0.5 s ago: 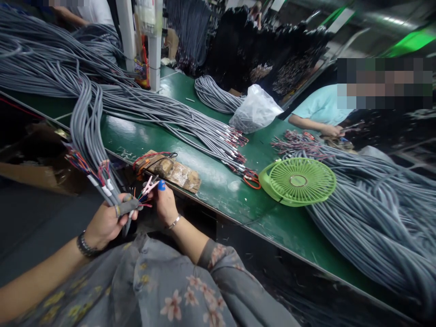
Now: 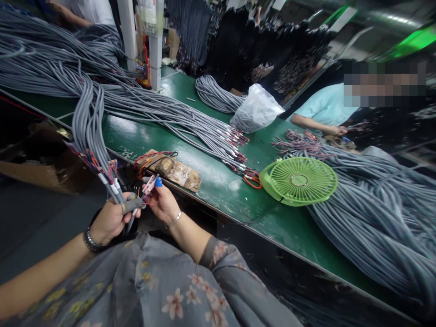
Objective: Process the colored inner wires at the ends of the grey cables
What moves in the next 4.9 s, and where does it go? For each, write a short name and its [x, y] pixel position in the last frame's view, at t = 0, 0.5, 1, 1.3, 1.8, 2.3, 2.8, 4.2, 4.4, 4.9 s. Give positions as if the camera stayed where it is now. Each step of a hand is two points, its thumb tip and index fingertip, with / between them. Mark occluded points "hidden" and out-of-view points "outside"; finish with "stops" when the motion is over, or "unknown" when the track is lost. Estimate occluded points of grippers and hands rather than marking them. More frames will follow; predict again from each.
left hand: [146, 201]/[137, 211] [141, 206]/[133, 215] [148, 199]/[138, 209] [148, 199]/[138, 210] [143, 203]/[136, 214] [147, 199]/[139, 209] [139, 208]/[136, 218] [148, 203]/[139, 211] [143, 205]/[135, 212] [147, 198]/[139, 207]
right hand: [150, 170]/[145, 182] [150, 172]/[147, 184] [150, 171]/[144, 182] [151, 171]/[145, 181] [149, 174]/[144, 184] [149, 174]/[145, 183] [136, 199]/[140, 201] [158, 168]/[147, 184] [149, 173]/[146, 186] [151, 171]/[145, 185]

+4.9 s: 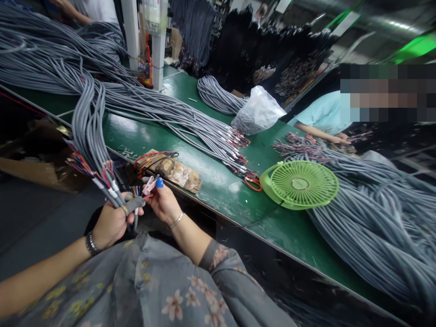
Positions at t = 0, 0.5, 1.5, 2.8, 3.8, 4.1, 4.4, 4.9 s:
left hand: [147, 199]/[138, 207] [147, 207]/[136, 216] [143, 212]/[136, 221] [146, 206]/[135, 217] [145, 200]/[139, 206] [150, 200]/[142, 207] stops
right hand: [151, 171]/[145, 185] [140, 199]/[142, 202] [132, 208]/[142, 206] [138, 196]/[146, 201] [152, 175]/[147, 190] [150, 170]/[144, 182] [155, 168]/[144, 184] [150, 173]/[145, 185]

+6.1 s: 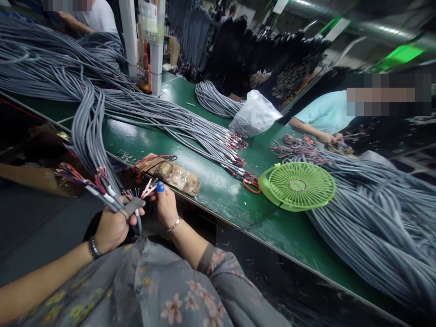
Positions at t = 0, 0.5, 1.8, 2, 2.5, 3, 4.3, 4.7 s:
bundle of grey cables with colored wire ends: [93, 156] [93, 158] [92, 159] [92, 159] [93, 162] [94, 172] [94, 169] [94, 165]
left hand: [142, 203]/[139, 204] [146, 205]/[138, 209] [142, 204]/[137, 205] [145, 205]/[137, 207] [141, 209]/[134, 212] [149, 222]/[150, 215] unknown
right hand: [152, 176]/[151, 192] [151, 171]/[146, 185] [148, 174]/[145, 183] [149, 174]/[144, 183] [155, 182]/[151, 194] [149, 214]/[148, 210] [124, 239]/[129, 240] [126, 238]/[128, 245]

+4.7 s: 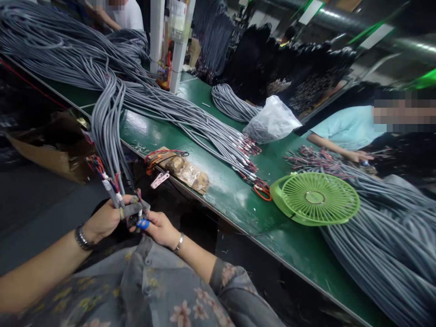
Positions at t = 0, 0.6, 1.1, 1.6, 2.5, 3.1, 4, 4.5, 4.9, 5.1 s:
bundle of grey cables with colored wire ends: [109, 149] [108, 151] [109, 146] [109, 144] [109, 142] [108, 142] [109, 135] stops
left hand: [148, 209]/[143, 214] [148, 213]/[136, 220] [147, 210]/[137, 218] [147, 205]/[138, 217] [144, 207]/[138, 216] [144, 202]/[138, 208] [148, 199]/[136, 206] [151, 200]/[142, 204] [152, 203]/[140, 209] [152, 203]/[139, 213]
right hand: [130, 225]/[130, 233] [129, 202]/[144, 206] [133, 198]/[147, 203] [132, 198]/[144, 198] unknown

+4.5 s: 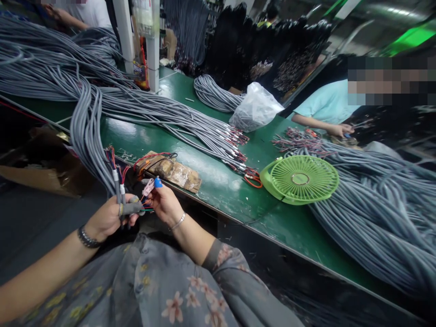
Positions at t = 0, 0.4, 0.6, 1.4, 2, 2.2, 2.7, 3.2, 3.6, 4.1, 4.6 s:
left hand: [145, 208]/[137, 213] [146, 211]/[136, 219] [146, 212]/[135, 223] [151, 206]/[139, 217] [147, 208]/[135, 217] [149, 206]/[137, 215] [148, 208]/[136, 217] [149, 203]/[137, 213] [148, 205]/[137, 215] [148, 203]/[138, 210] [145, 207]/[136, 214]

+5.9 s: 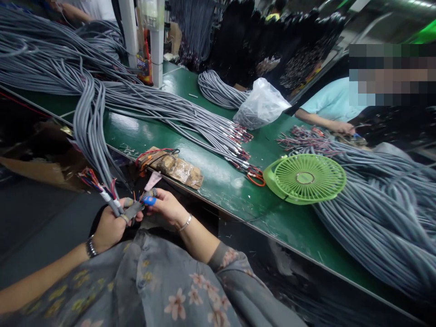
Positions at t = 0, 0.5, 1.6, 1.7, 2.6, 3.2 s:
left hand: [147, 206]/[139, 214] [153, 205]/[140, 214] [154, 197]/[143, 206] [155, 198]/[144, 206] [149, 201]/[141, 207] [149, 204]/[141, 211]
right hand: [138, 196]/[144, 200] [133, 201]/[145, 202] [153, 166]/[146, 180] [153, 165]/[147, 180] [153, 170]/[150, 184] [149, 182]/[146, 194]

